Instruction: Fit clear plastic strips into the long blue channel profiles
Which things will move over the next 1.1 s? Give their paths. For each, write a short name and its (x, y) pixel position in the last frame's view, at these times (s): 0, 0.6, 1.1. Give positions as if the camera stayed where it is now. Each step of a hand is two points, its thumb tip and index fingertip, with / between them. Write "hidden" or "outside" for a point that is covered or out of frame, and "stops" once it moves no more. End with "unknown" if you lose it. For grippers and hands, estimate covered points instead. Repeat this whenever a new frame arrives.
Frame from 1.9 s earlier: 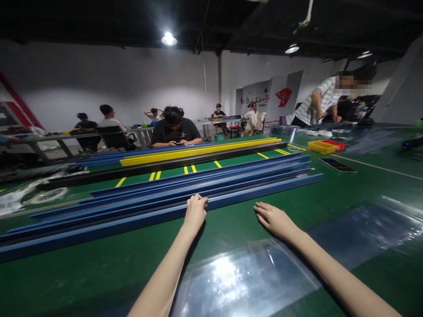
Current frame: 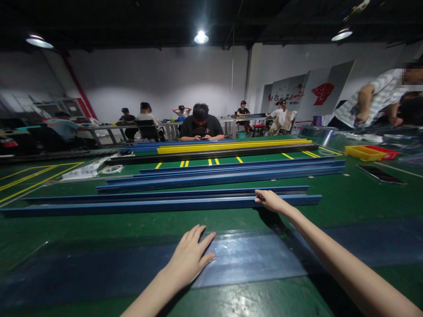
long blue channel profile: (164, 203) (158, 204) (149, 207)
left hand: (213, 256)/(215, 235) (210, 208)/(210, 200) (215, 210)/(215, 207)
right hand: (257, 200)/(258, 203) (242, 201)/(242, 205) (218, 209)/(221, 211)

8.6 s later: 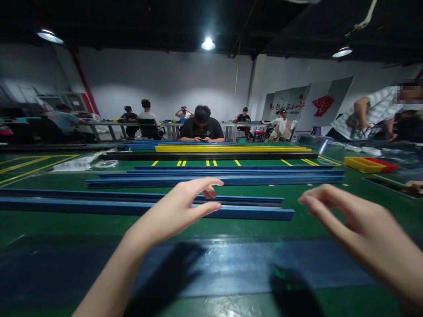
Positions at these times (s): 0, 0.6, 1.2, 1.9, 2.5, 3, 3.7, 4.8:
long blue channel profile: (135, 204) (146, 203) (135, 200) (136, 199) (136, 199) (136, 199) (136, 199) (129, 198)
clear plastic strip: (159, 267) (159, 267) (159, 267) (159, 267) (172, 251) (173, 220) (185, 208) (171, 205)
left hand: (214, 204)/(217, 188) (211, 211)/(215, 212) (191, 206)/(195, 206) (227, 274)/(220, 238) (223, 259)/(215, 235) (200, 220)/(198, 214) (188, 198)/(193, 187) (198, 198)/(198, 192)
right hand: (295, 207)/(295, 208) (283, 212)/(284, 216) (259, 206)/(261, 211) (260, 256)/(260, 238) (258, 241)/(261, 231) (269, 202)/(269, 205) (262, 204)/(259, 198) (247, 206)/(248, 194)

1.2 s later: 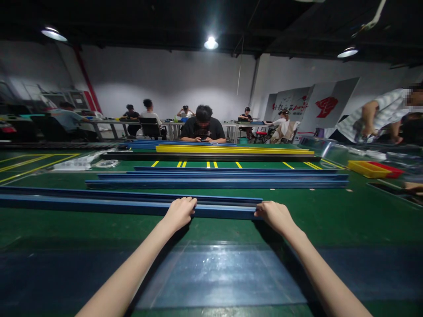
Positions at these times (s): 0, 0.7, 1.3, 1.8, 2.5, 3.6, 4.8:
long blue channel profile: (132, 204) (133, 203) (133, 203) (133, 203) (133, 203) (126, 203) (145, 201)
clear plastic strip: (165, 272) (165, 272) (169, 260) (170, 227) (183, 214) (169, 210) (181, 212)
left hand: (190, 210)/(194, 210) (225, 283)/(219, 245) (221, 267)/(214, 241) (199, 226)/(197, 219) (187, 203)/(192, 191) (197, 203)/(197, 196) (215, 214)/(214, 206)
right hand: (259, 212)/(261, 216) (259, 265)/(259, 246) (257, 249)/(260, 238) (269, 208)/(269, 211) (263, 210)/(259, 203) (247, 212)/(248, 199) (263, 213)/(259, 210)

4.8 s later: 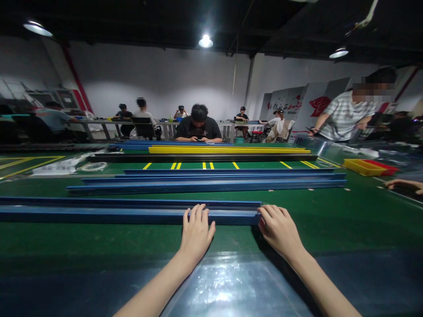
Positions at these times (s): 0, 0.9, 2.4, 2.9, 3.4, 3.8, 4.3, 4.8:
left hand: (211, 221)/(210, 211) (213, 223)/(218, 211) (219, 232)/(228, 218) (215, 227)/(221, 213) (218, 230)/(224, 213) (221, 233)/(229, 216) (218, 230)/(225, 213) (215, 227)/(222, 210)
right hand: (262, 217)/(258, 214) (249, 228)/(243, 220) (243, 233)/(236, 218) (264, 213)/(263, 212) (252, 223)/(251, 217) (245, 233)/(237, 218) (267, 225)/(275, 235) (265, 222)/(271, 225)

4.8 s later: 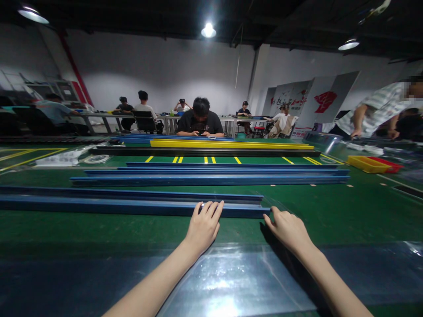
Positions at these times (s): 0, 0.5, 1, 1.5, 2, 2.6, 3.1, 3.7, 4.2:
long blue channel profile: (133, 203) (134, 204) (126, 206) stops
clear plastic strip: (175, 215) (175, 215) (174, 216) (172, 216) (171, 215) (172, 214) (173, 214) (170, 211) (170, 204)
left hand: (217, 219)/(224, 203) (215, 217)/(221, 203) (222, 223)/(229, 209) (218, 219)/(223, 211) (217, 219)/(224, 211) (218, 221)/(225, 213) (214, 217)/(221, 210) (223, 221)/(224, 209) (221, 218)/(223, 208)
right hand: (267, 215)/(273, 218) (268, 215)/(271, 219) (254, 218)/(259, 224) (254, 214)/(252, 210) (244, 224)/(240, 214) (247, 220)/(241, 210) (245, 222)/(241, 215) (253, 215)/(247, 207) (269, 217)/(252, 206)

